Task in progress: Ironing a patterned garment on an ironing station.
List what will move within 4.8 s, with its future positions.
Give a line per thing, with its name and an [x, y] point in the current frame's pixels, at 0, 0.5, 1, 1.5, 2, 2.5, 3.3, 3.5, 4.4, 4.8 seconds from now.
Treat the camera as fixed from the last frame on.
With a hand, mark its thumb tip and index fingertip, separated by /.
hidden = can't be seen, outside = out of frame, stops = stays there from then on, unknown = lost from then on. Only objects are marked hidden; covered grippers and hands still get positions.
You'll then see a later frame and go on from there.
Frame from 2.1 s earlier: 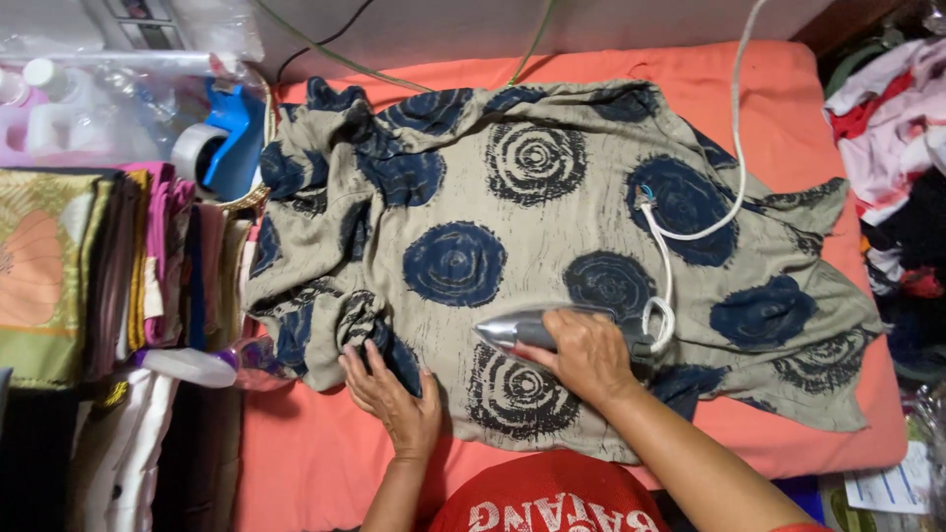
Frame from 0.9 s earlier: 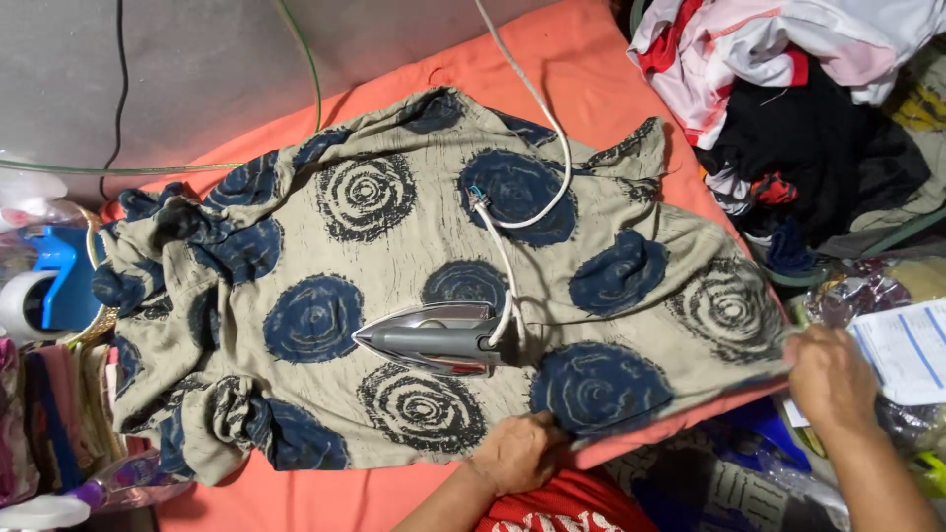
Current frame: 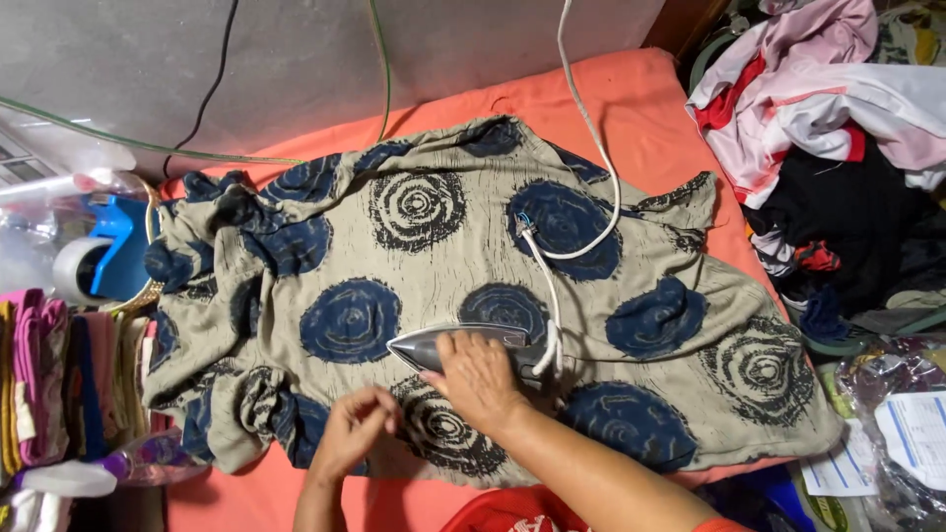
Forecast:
gray and silver clothes iron: [470, 352] [584, 265] [596, 253] [586, 279] [552, 323] [667, 296] [677, 294] [668, 284] [651, 215] [638, 187]
beige garment with navy circles: [458, 296] [458, 296] [444, 292] [437, 310] [425, 309] [446, 314] [480, 308] [480, 299] [485, 279] [475, 276]
left hand: [393, 416]/[399, 419] [421, 307]/[409, 283] [391, 207]/[383, 172] [307, 202]/[300, 198] [332, 197]/[324, 178] [538, 191]/[540, 191] [565, 135]/[556, 142] [610, 161]/[593, 162] [561, 178]/[555, 146] [511, 119]/[504, 124]
right hand: [422, 375]/[452, 346] [540, 242]/[583, 235] [559, 234]/[600, 224] [554, 265]/[583, 235] [521, 319]/[539, 289] [635, 270]/[671, 242] [657, 261]/[694, 249] [653, 258]/[690, 244] [645, 181]/[677, 162] [628, 150]/[661, 136]

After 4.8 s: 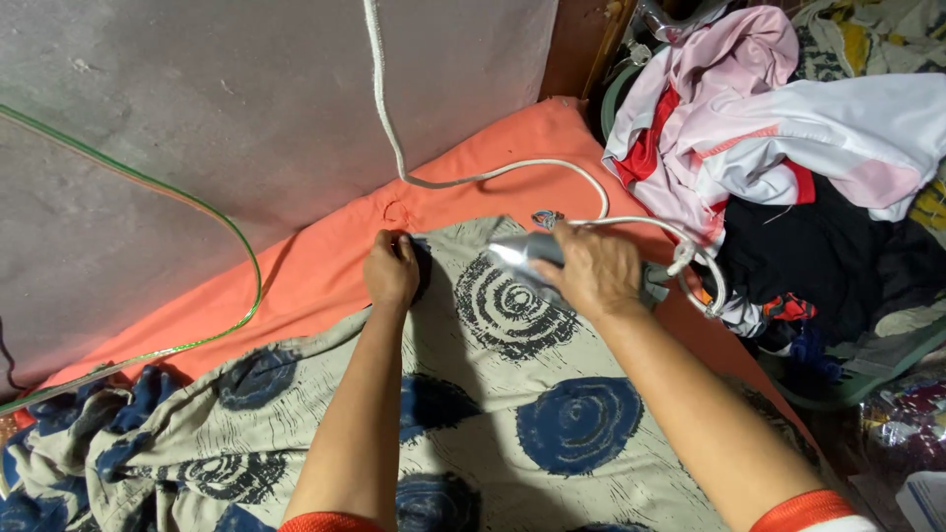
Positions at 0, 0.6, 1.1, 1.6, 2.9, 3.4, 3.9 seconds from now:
gray and silver clothes iron: [569, 269] [525, 245] [539, 271] [581, 312] [595, 351] [598, 388] [627, 428]
beige garment with navy circles: [414, 421] [405, 419] [390, 432] [398, 449] [407, 442] [382, 465] [385, 506]
left hand: [404, 238]/[399, 242] [405, 254]/[395, 251] [415, 323]/[388, 305] [412, 319]/[390, 310] [408, 230]/[402, 196] [453, 421]/[441, 408] outside
right hand: [538, 261]/[571, 235] [489, 250]/[518, 217] [501, 281]/[530, 250] [545, 311]/[582, 290] [552, 347]/[593, 321] [554, 390]/[596, 369] [583, 430]/[627, 398]

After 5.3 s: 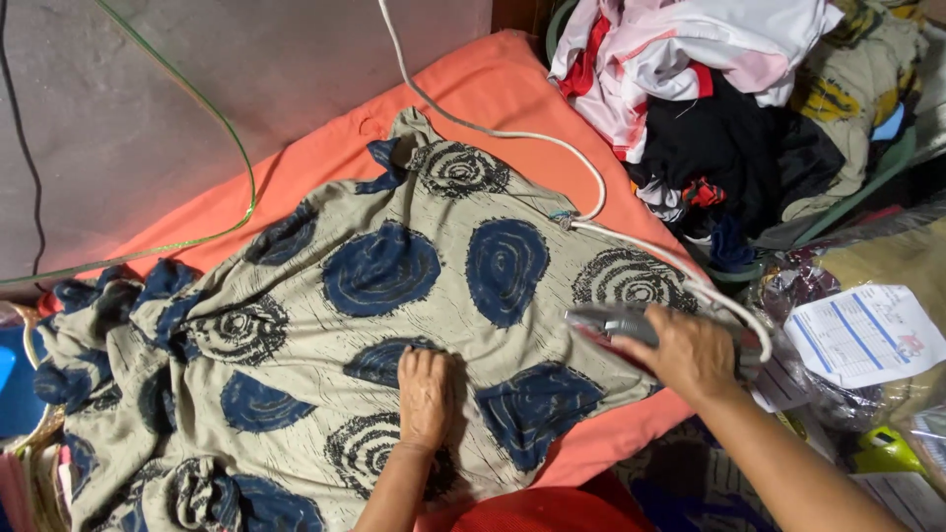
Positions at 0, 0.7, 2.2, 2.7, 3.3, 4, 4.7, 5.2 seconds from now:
gray and silver clothes iron: [655, 337] [657, 366] [668, 386] [653, 382] [614, 397] [568, 370] [558, 372] [620, 334]
left hand: [447, 369]/[446, 355] [529, 442]/[527, 427] [428, 351]/[421, 337] [412, 341]/[406, 337] [491, 448]/[484, 439] [479, 481]/[469, 455] [452, 409]/[451, 404] [443, 324]/[440, 312]
right hand: [617, 346]/[657, 324] [628, 382]/[654, 349] [647, 419]/[659, 376] [630, 401]/[651, 367] [587, 424]/[607, 387] [536, 382]/[566, 360] [524, 383]/[553, 354] [585, 336]/[624, 313]

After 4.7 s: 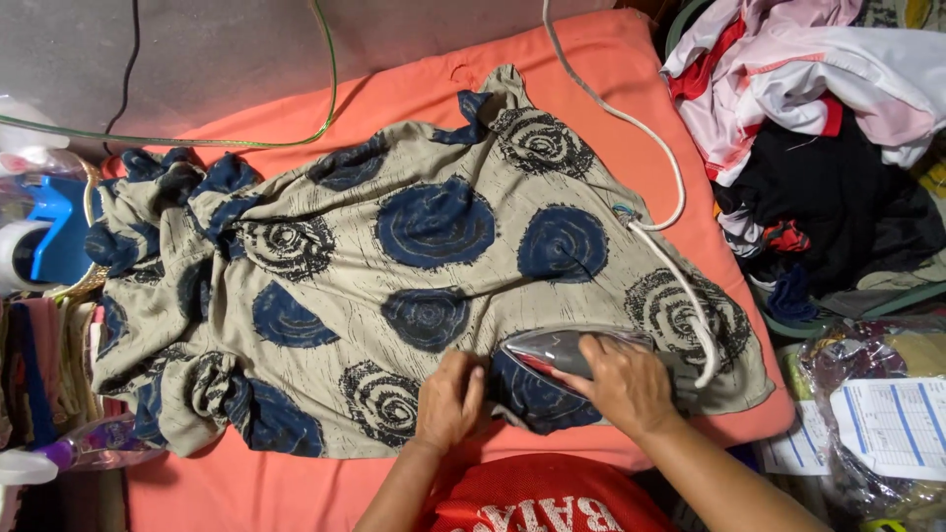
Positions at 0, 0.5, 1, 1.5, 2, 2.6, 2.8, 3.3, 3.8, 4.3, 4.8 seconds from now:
gray and silver clothes iron: [594, 364] [663, 345] [707, 335] [698, 303] [669, 315] [602, 338] [600, 276] [588, 331] [586, 380] [627, 357] [681, 253]
beige garment with navy circles: [406, 288] [410, 283] [418, 264] [440, 247] [444, 241] [412, 269] [405, 274] [394, 278] [401, 276] [404, 273] [419, 291]
left hand: [479, 370]/[478, 365] [490, 285]/[489, 273] [535, 183]/[547, 150] [596, 122]/[596, 106] [555, 185]/[562, 167] [427, 307]/[427, 295] [434, 321]/[432, 310] [457, 432]/[430, 411] [423, 413]/[422, 413] [452, 407]/[446, 369] [526, 419]/[538, 396]
right hand: [557, 365]/[594, 344] [629, 336]/[675, 324] [673, 317]/[722, 320] [667, 287]/[707, 280] [642, 304]/[682, 276] [569, 349]/[596, 321] [559, 273]/[604, 271] [543, 339]/[574, 309] [554, 408]/[574, 368] [582, 368]/[619, 346] [651, 244]/[698, 228]

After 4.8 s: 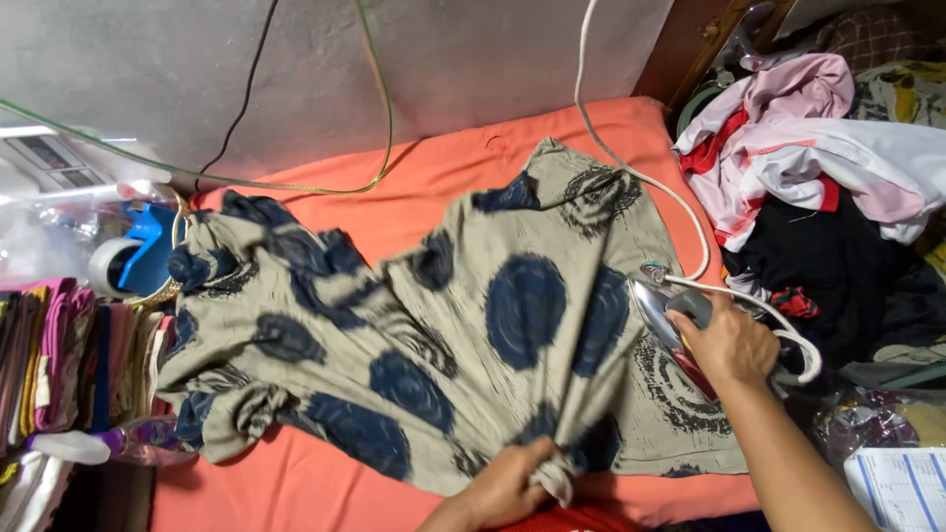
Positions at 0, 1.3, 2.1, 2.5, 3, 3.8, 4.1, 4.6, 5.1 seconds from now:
gray and silver clothes iron: [698, 328] [627, 200] [575, 170] stops
beige garment with navy circles: [451, 340] [422, 345] [387, 325] [409, 371] [411, 353] [453, 350] [454, 346] [451, 325] [438, 289]
left hand: [541, 475]/[555, 453] [552, 413]/[575, 398] [472, 315]/[476, 288] [418, 368]/[407, 360] [348, 343]/[346, 314] [315, 406]/[311, 396] [372, 326]/[364, 304] [355, 251]/[345, 240] [481, 374]/[475, 339]
right hand: [669, 317]/[714, 306] [602, 180]/[635, 168] [529, 190]/[519, 159] [560, 375]/[573, 329] [641, 308]/[638, 292] [730, 452]/[728, 431] [670, 284]/[675, 279] [604, 217]/[606, 202] [624, 310]/[586, 279]

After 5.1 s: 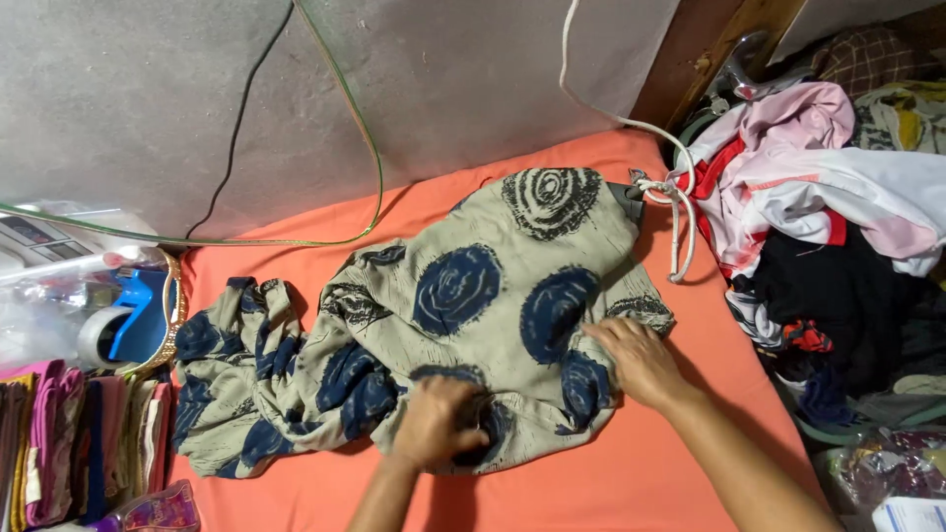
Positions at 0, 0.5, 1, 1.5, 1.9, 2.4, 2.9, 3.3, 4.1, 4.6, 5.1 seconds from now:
gray and silver clothes iron: [621, 204] [621, 204] [621, 204] [621, 204] [577, 180] [661, 189] [718, 416] [772, 363] [799, 486] [796, 461] outside
beige garment with navy circles: [436, 340] [461, 350] [461, 351] [452, 352] [452, 352] [452, 352] [451, 354] [464, 364] [461, 364] [471, 372] [461, 379]
left hand: [484, 433]/[476, 394] [488, 468]/[505, 453] [456, 463]/[464, 456] [532, 412]/[532, 378] [541, 396]/[536, 353] [533, 380]/[537, 341] [507, 333]/[506, 324] outside/[657, 483] outside [583, 483]/[591, 438] [567, 498]/[578, 454]
right hand: [627, 355]/[586, 323] [786, 438]/[770, 430] [804, 474]/[788, 438] [607, 266]/[598, 248] [539, 185]/[555, 164] [625, 201]/[662, 190] [631, 427]/[666, 411] [694, 330]/[734, 315] [697, 437]/[740, 436] [720, 410]/[765, 407] outside/[686, 513]

